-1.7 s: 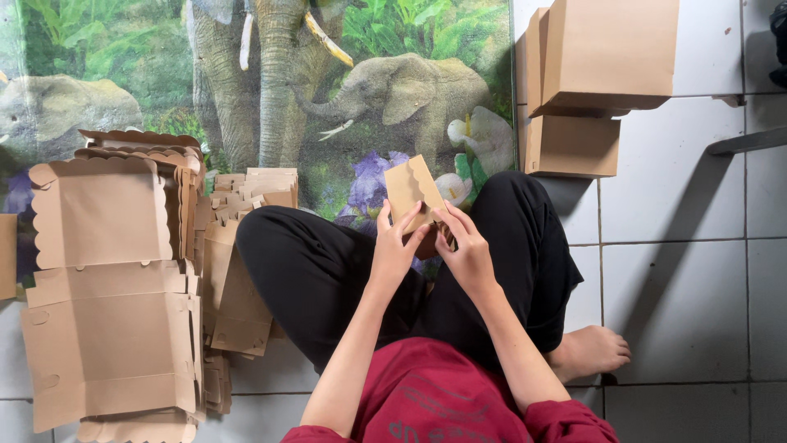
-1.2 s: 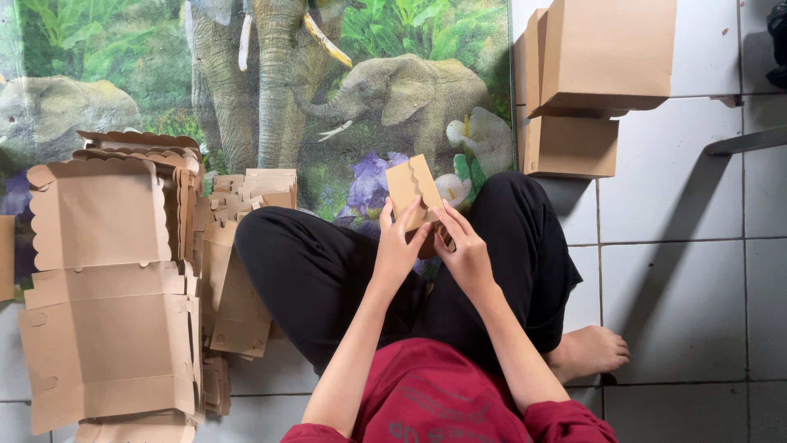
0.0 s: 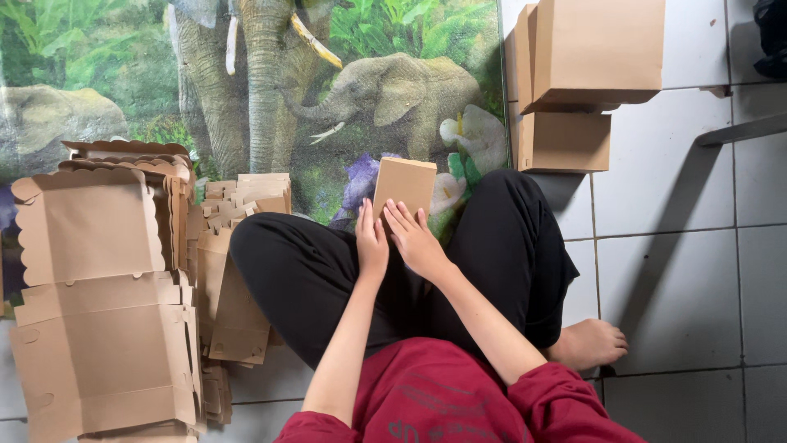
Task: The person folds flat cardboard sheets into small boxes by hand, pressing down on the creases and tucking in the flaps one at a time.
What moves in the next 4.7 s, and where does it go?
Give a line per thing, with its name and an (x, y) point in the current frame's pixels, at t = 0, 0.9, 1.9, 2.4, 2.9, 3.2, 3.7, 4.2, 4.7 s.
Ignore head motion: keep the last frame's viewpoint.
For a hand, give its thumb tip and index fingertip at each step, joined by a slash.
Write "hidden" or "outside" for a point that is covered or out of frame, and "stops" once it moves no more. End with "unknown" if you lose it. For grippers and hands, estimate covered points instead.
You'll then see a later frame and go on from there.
small folded cardboard box: (405, 193) (403, 201) (399, 204) (390, 189) (391, 185) (388, 176) (530, 129) (586, 138) (584, 131)
left hand: (378, 220)/(369, 199) (380, 219)/(371, 201) (381, 230)/(345, 213) (385, 230)/(355, 191) (373, 229)/(354, 192) (373, 221)/(350, 195) (400, 239)/(393, 210) stops
right hand: (392, 238)/(385, 210) (380, 181)/(383, 154) (428, 173)/(434, 176) (433, 178)/(429, 176) (427, 181)/(429, 180) (415, 179)/(422, 165) (570, 156)/(574, 159) (626, 159)/(622, 165) (601, 162)/(638, 162)

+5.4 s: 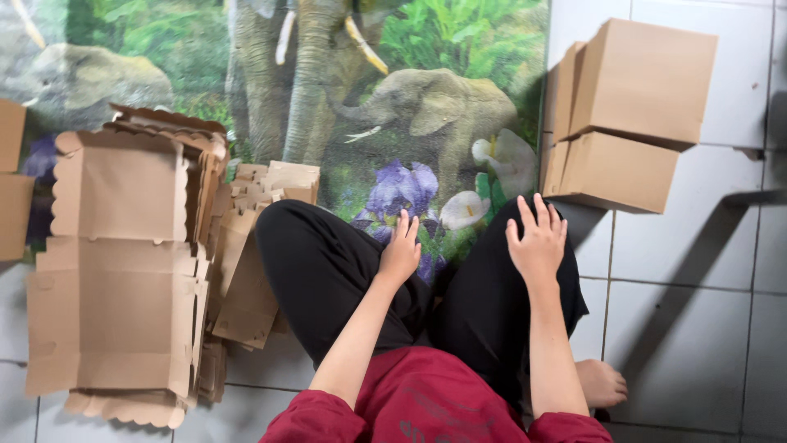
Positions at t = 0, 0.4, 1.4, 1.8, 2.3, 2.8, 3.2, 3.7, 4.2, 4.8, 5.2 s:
scalloped cardboard box sheet: (117, 262) (117, 262) (107, 278) (100, 273) (135, 224) (394, 204) (436, 194) (441, 190) (444, 202) (431, 90) (420, 159)
left hand: (419, 247)/(416, 219) (265, 258)/(272, 242) (158, 353)/(156, 340) (74, 353)/(72, 349) (165, 232)/(164, 223) (474, 238)/(464, 224) (404, 233)/(405, 216) (363, 208)/(345, 194) (315, 135)/(356, 147) (356, 159)/(362, 168) (379, 217)/(367, 208)
right hand: (512, 224)/(520, 201) (514, 198)/(517, 200) (520, 194)/(519, 199) (520, 194)/(520, 199) (521, 195)/(523, 198) (520, 199)/(520, 199) (526, 185)/(520, 188) (513, 222)/(508, 202) (565, 258)/(549, 245) (543, 197)/(544, 168) (461, 238)/(439, 216)

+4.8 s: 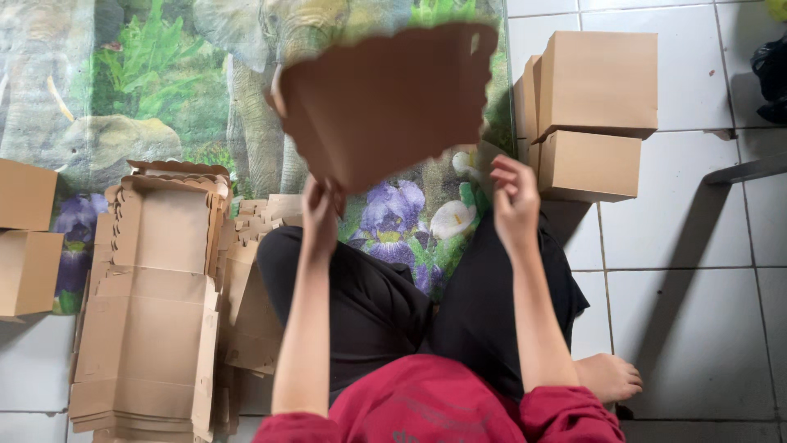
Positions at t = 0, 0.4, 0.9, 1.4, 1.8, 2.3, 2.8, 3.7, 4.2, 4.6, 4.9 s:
scalloped cardboard box sheet: (384, 108) (397, 174) (396, 175) (393, 167) (399, 162) (401, 158) (396, 163) stops
left hand: (330, 176)/(336, 184) (368, 232)/(356, 226) (373, 234)/(365, 231) (371, 227)/(364, 234) (376, 220)/(369, 224) (410, 256)/(404, 225) (402, 254)/(397, 222) (408, 269)/(427, 227) stops
right hand: (503, 189)/(497, 162) (441, 240)/(417, 221) (428, 229)/(417, 203) (434, 219)/(442, 191) (424, 237)/(416, 210) (429, 227)/(418, 204) (447, 213)/(449, 179) (435, 212)/(422, 177) (435, 204)/(421, 167) (428, 223)/(427, 194) (426, 234)/(427, 213)

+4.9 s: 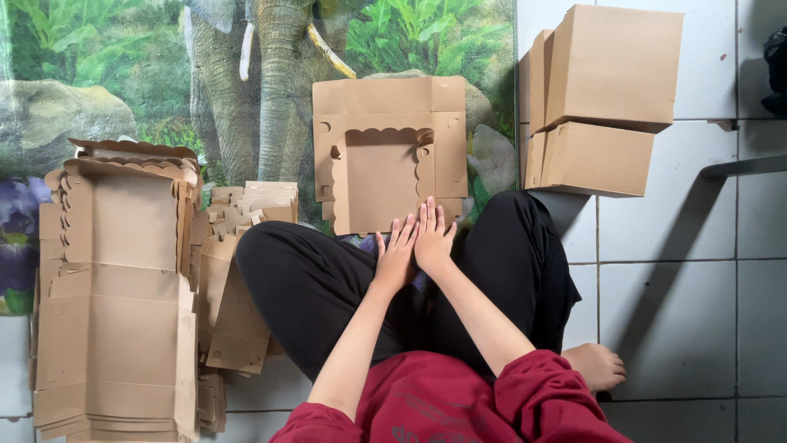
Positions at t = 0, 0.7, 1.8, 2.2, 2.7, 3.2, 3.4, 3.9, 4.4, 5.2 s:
scalloped cardboard box sheet: (390, 158) (388, 157) (387, 154) (387, 152) (387, 151) (386, 153) (386, 155) (389, 157) (389, 156) (410, 148)
left hand: (405, 263)/(419, 224) (411, 249)/(419, 223) (406, 254)/(416, 220) (405, 256)/(415, 218) (405, 257)/(415, 218) (409, 260)/(416, 223) (408, 256)/(414, 223) (338, 216)/(318, 194) (381, 240)/(371, 206) (380, 228)/(380, 203)
right hand: (422, 230)/(423, 207) (424, 247)/(422, 223) (425, 189)/(419, 161) (426, 179)/(419, 150) (427, 180)/(419, 150) (421, 209)/(418, 181) (422, 229)/(419, 203) (425, 258)/(421, 222) (427, 246)/(430, 216) (415, 239)/(404, 204)

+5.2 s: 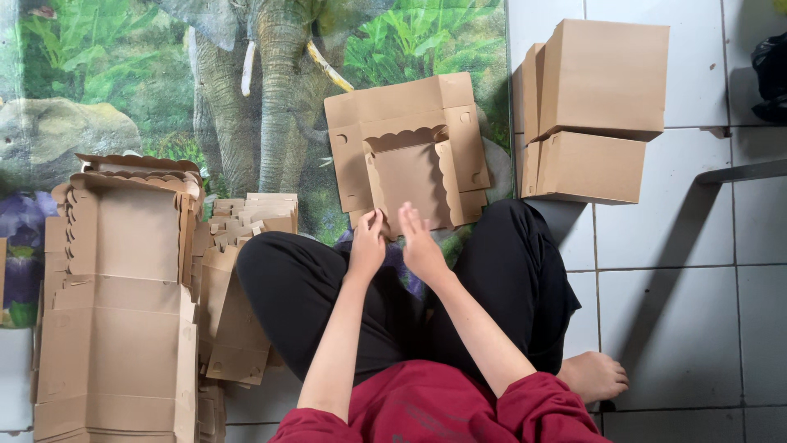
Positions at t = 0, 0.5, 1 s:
left hand: (380, 236)/(379, 212) (379, 259)/(384, 235) (379, 253)/(382, 233)
right hand: (414, 247)/(402, 212) (389, 232)/(368, 208) (381, 192)/(368, 163)

